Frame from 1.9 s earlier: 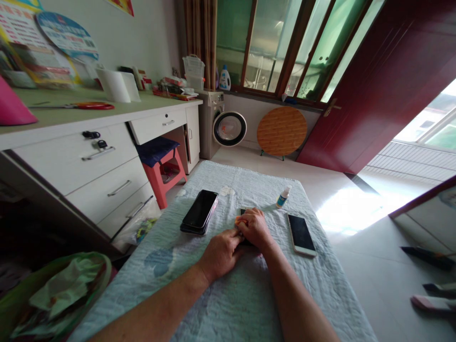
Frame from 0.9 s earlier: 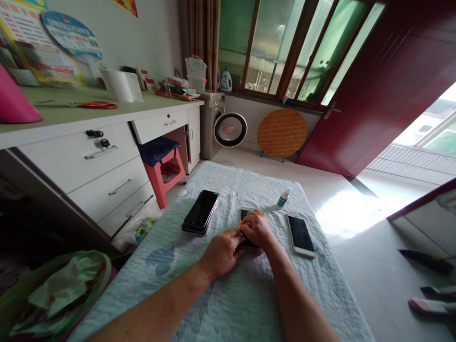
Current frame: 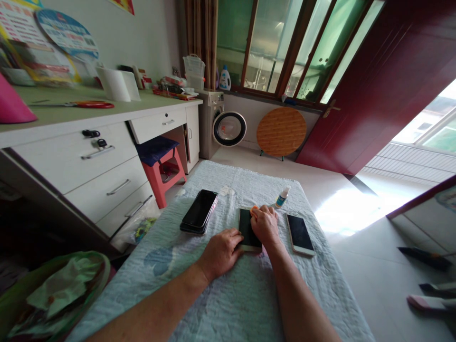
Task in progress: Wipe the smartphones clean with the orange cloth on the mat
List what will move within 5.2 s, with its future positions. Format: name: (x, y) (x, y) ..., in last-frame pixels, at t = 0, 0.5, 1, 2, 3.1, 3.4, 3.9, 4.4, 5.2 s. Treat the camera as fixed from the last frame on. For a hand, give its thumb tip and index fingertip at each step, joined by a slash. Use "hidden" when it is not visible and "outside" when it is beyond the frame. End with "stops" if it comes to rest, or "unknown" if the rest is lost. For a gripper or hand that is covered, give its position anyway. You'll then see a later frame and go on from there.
small orange cloth: (254, 209) (251, 208) (244, 205) (254, 217) (257, 221) (250, 223) (260, 213) (259, 219) (260, 215)
right hand: (255, 217)/(251, 217) (251, 211)/(249, 214) (244, 210)/(242, 213) (254, 222)/(251, 224) (258, 228)/(254, 230) (253, 231)/(248, 231) (259, 218)/(257, 218) (260, 224)/(256, 226) (260, 219)/(257, 220)

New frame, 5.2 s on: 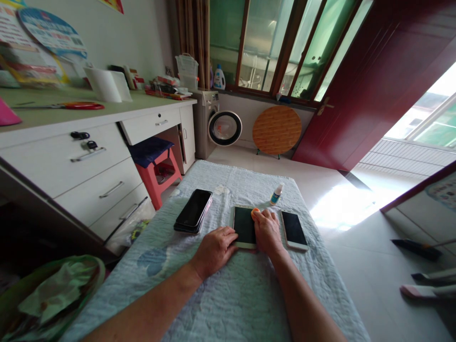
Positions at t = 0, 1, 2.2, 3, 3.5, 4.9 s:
small orange cloth: (255, 213) (254, 212) (252, 219) (250, 220) (249, 220) (237, 235)
right hand: (255, 217)/(252, 218) (255, 218)/(252, 219) (253, 225)/(249, 227) (251, 227)/(247, 228) (250, 227)/(247, 229) (240, 238)/(237, 239)

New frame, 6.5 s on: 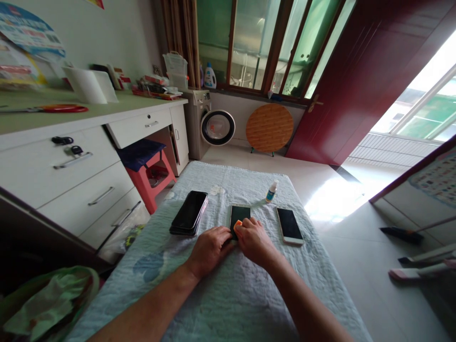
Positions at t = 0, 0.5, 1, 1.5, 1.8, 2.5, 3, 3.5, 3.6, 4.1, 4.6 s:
small orange cloth: (238, 225) (246, 234) (248, 233) (239, 236) (241, 238) (235, 236) (247, 238) (251, 228) (247, 231) (235, 234) (248, 239)
left hand: (235, 243)/(234, 241) (231, 243)/(233, 240) (231, 243)/(233, 240) (232, 242)/(234, 240) (230, 242)/(234, 238) (231, 242)/(235, 240) (235, 248)/(240, 234) (239, 248)/(238, 231) stops
right hand: (239, 234)/(237, 236) (247, 241)/(245, 246) (250, 241)/(247, 244) (240, 243)/(238, 247) (244, 245)/(242, 251) (235, 246)/(232, 249) (249, 245)/(247, 250) (254, 232)/(249, 236) (249, 236)/(245, 240) (232, 244)/(229, 245) (249, 243)/(248, 249)

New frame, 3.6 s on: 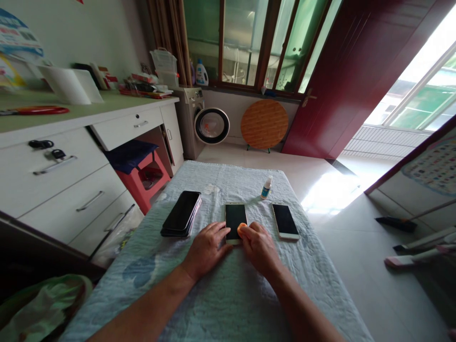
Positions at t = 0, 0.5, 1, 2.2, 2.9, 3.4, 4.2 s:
small orange cloth: (242, 229) (230, 232) (243, 237) (247, 238) (241, 225) (238, 221) (248, 225)
right hand: (243, 233)/(239, 238) (227, 243)/(224, 244) (244, 241)/(243, 247) (248, 239)/(247, 249) (243, 234)/(237, 234) (241, 229)/(235, 228) (247, 220)/(241, 221)

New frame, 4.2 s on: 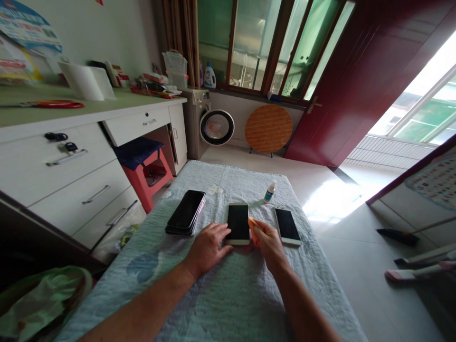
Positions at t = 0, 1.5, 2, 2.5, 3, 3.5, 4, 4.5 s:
small orange cloth: (252, 228) (256, 212) (252, 213) (252, 213) (239, 224) (251, 211) (235, 222) (251, 209)
white smartphone with pale gold back: (238, 223) (241, 229) (239, 234) (241, 235) (239, 231) stops
left hand: (229, 246)/(233, 231) (231, 248)/(239, 236) (233, 252)/(240, 230) (234, 253)/(243, 232) (233, 250)/(239, 229) (233, 251)/(241, 230) (231, 246)/(233, 226) (231, 249)/(237, 229)
right hand: (250, 222)/(244, 223) (256, 218)/(248, 215) (254, 223)/(245, 218) (258, 225)/(246, 216) (246, 237)/(233, 226) (255, 222)/(245, 214) (240, 237)/(229, 223) (253, 220)/(246, 209)

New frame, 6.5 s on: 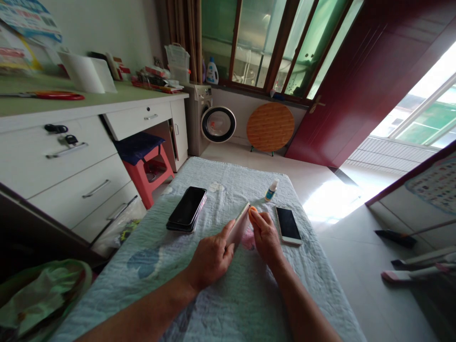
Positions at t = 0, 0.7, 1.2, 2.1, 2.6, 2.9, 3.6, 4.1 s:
small orange cloth: (252, 211) (233, 226) (237, 227) (236, 239) (237, 238) (243, 230) (237, 203) (243, 204)
left hand: (230, 244)/(235, 220) (231, 253)/(226, 221) (236, 253)/(230, 235) (245, 245)/(230, 243) (237, 244)/(237, 232) (235, 246)/(237, 231) stops
right hand: (253, 219)/(246, 212) (236, 237)/(228, 236) (238, 233)/(233, 234) (238, 245)/(238, 254) (241, 243)/(239, 254) (246, 234)/(247, 246) (238, 211)/(234, 211) (245, 209)/(241, 212)

